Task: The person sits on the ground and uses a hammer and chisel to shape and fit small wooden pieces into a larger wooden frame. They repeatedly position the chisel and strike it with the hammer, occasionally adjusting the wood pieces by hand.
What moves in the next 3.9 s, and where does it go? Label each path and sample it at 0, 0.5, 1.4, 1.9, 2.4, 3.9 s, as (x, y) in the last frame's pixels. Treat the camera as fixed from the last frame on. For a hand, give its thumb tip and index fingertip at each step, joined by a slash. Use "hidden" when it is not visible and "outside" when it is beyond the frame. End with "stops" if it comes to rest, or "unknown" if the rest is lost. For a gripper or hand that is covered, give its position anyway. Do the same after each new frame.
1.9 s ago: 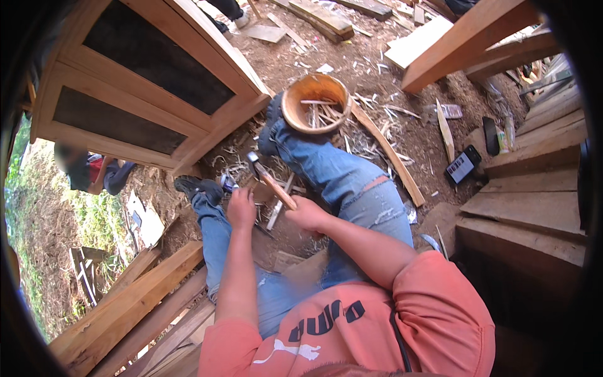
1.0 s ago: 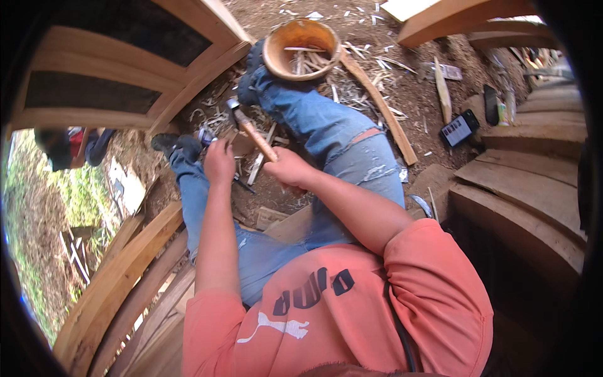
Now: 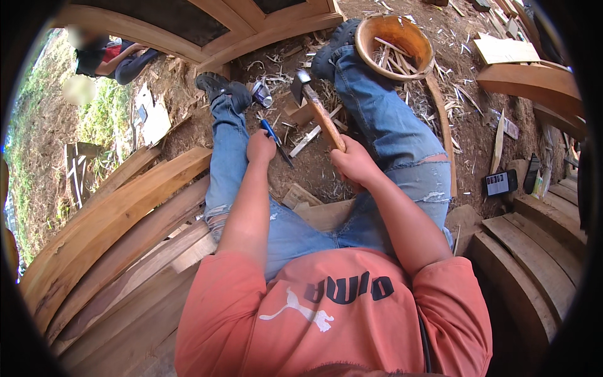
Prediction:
blue-handled chisel: (276, 141) (281, 145) (248, 105) (257, 105) (259, 104) (262, 106)
left hand: (272, 138)/(266, 132) (278, 135)/(268, 131) (246, 105)/(233, 97) (260, 103)/(245, 95) stops

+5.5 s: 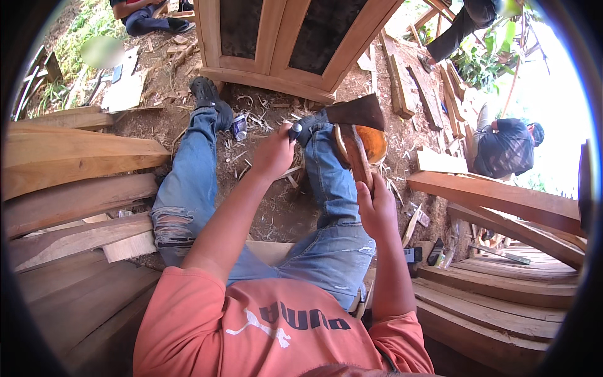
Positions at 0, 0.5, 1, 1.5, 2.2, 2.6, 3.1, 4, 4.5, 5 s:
wooden-handled hatchet: (357, 154) (345, 150) (353, 151) (367, 140) (348, 157) (289, 168) (290, 169) (289, 171) (282, 172) (273, 173)
blue-handled chisel: (293, 133) (304, 132) (304, 132) (304, 134) (273, 125) (264, 129) (269, 115) (274, 137) (252, 139) (227, 155)
left hand: (293, 141)/(289, 135) (294, 142)/(294, 136) (294, 140)/(294, 133) (295, 141)/(296, 135) (278, 134)/(273, 126) (271, 135)/(268, 128) (276, 121)/(268, 112) (283, 131)/(277, 125) (254, 145)/(237, 134) (229, 160)/(212, 154)
right hand: (358, 183)/(363, 182) (354, 180)/(365, 178) (350, 183)/(362, 183) (356, 178)/(367, 177) (341, 180)/(342, 188) (290, 190)/(299, 193) (291, 190)/(300, 193) (290, 193)/(299, 195) (283, 191)/(293, 193) (276, 193)/(285, 194)

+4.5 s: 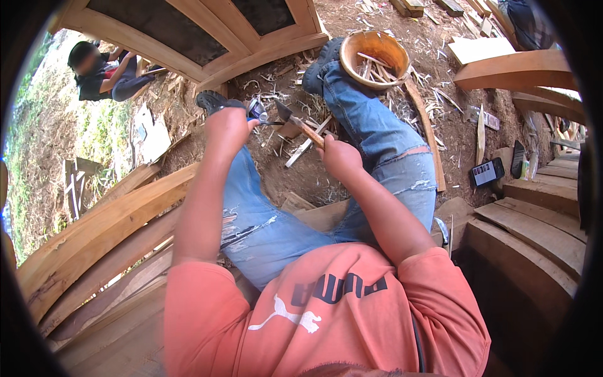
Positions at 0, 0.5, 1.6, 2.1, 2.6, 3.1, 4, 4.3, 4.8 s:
blue-handled chisel: (254, 121) (242, 146) (252, 128) (253, 127) (254, 128) (255, 127) (254, 129) (254, 126) (256, 123)
left hand: (258, 125)/(240, 125) (245, 150)/(230, 152) (250, 139)/(237, 137) (250, 137)/(239, 137) (253, 138)/(239, 137) (252, 137)/(240, 137) (251, 138)/(240, 139) (251, 135)/(240, 135) (253, 130)/(240, 127)

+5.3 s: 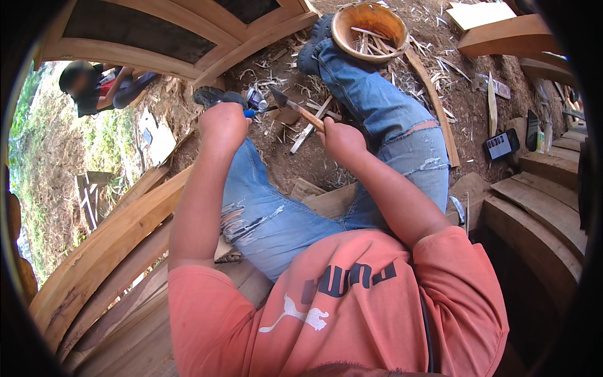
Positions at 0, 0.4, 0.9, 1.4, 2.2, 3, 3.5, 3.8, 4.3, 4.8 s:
wooden-handled hatchet: (308, 116) (308, 115) (308, 116) (309, 116) (320, 103) (314, 63) (310, 66) (308, 57) (320, 55) (301, 81)
blue-handled chisel: (252, 113) (251, 114) (250, 114) (251, 99) (264, 90) (276, 80) (279, 83) (283, 81) (285, 85) (270, 94)
left hand: (248, 122)/(235, 121) (248, 123)/(235, 122) (247, 124)/(235, 123) (260, 97)/(248, 95) (273, 82)/(271, 91) (282, 82)/(283, 86) (280, 79)/(280, 81) (291, 84)/(287, 85) (291, 88)/(288, 87) (277, 89)/(276, 96)
right hand: (320, 134)/(330, 131) (319, 134)/(330, 131) (319, 134)/(330, 131) (320, 134)/(331, 131) (324, 131)/(334, 124) (314, 91)/(335, 72) (316, 85)/(341, 74) (307, 89)/(329, 73) (328, 94)/(350, 78) (314, 99)/(333, 91)

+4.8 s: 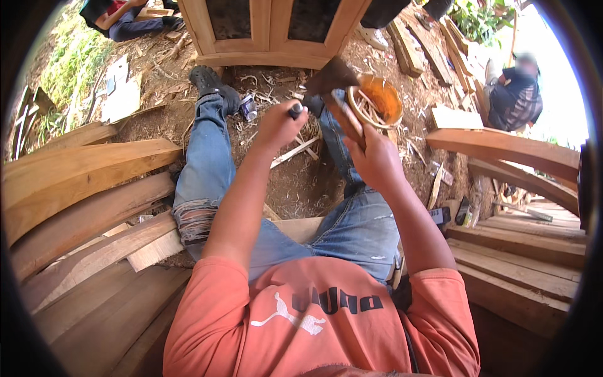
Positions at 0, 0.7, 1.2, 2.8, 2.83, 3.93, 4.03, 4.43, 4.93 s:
wooden-handled hatchet: (345, 118) (305, 171) (298, 145) (325, 137) (324, 136) (281, 154) (290, 149) stops
blue-handled chisel: (295, 111) (270, 102) (270, 102) (255, 115) (254, 115) (245, 122) (239, 121) (242, 117) (254, 123)
left hand: (305, 110)/(297, 116) (286, 99)/(280, 108) (286, 97)/(281, 107) (270, 104)/(268, 118) (270, 105)/(268, 117) (260, 105)/(259, 105) (253, 105)/(252, 105) (254, 102)/(253, 103) (265, 103)/(262, 106)
right hand: (349, 137)/(363, 138) (307, 179)/(315, 180) (301, 164)/(311, 163) (319, 147)/(317, 151) (315, 146)/(314, 150) (284, 163)/(290, 164) (289, 160)/(292, 162) (285, 161)/(286, 164) (286, 165)/(291, 168)

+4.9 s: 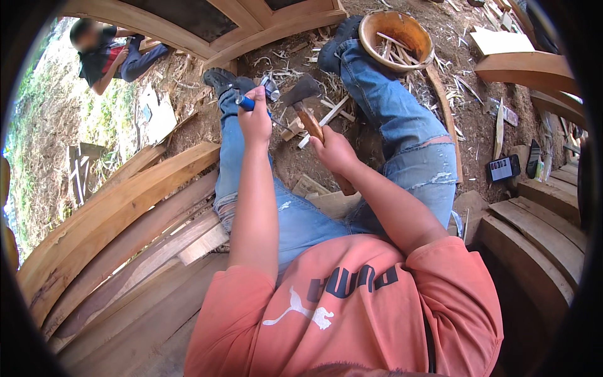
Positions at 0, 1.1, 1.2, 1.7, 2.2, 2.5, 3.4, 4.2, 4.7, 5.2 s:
wooden-handled hatchet: (310, 123) (323, 123) (322, 123) (327, 114) (330, 117) (318, 110) (315, 104) (327, 106) (322, 101) (315, 106)
blue-handled chisel: (259, 110) (244, 101) (267, 113) (292, 106) (289, 100) (290, 100) (290, 100) (297, 101) (290, 102) (273, 104)
small wooden block: (293, 129) (293, 129) (293, 129) (284, 107) (281, 101) (281, 106) (278, 108) (277, 103) (275, 108) (274, 112)
left hand: (260, 88)/(263, 90) (256, 92)/(254, 100) (281, 107)/(273, 105) (298, 111)/(291, 104) (301, 105)/(292, 107) (302, 105)/(295, 104) (301, 107)/(296, 102) (304, 107)/(296, 100) (305, 108)/(288, 100) (299, 110)/(294, 106)
right hand: (311, 139)/(321, 139) (328, 140)/(339, 138) (327, 140)/(339, 139) (323, 134)/(331, 128) (324, 129)/(328, 121) (316, 123)/(317, 120) (316, 114)/(319, 119) (323, 115)/(336, 120) (323, 114)/(330, 98) (319, 119)/(328, 112)

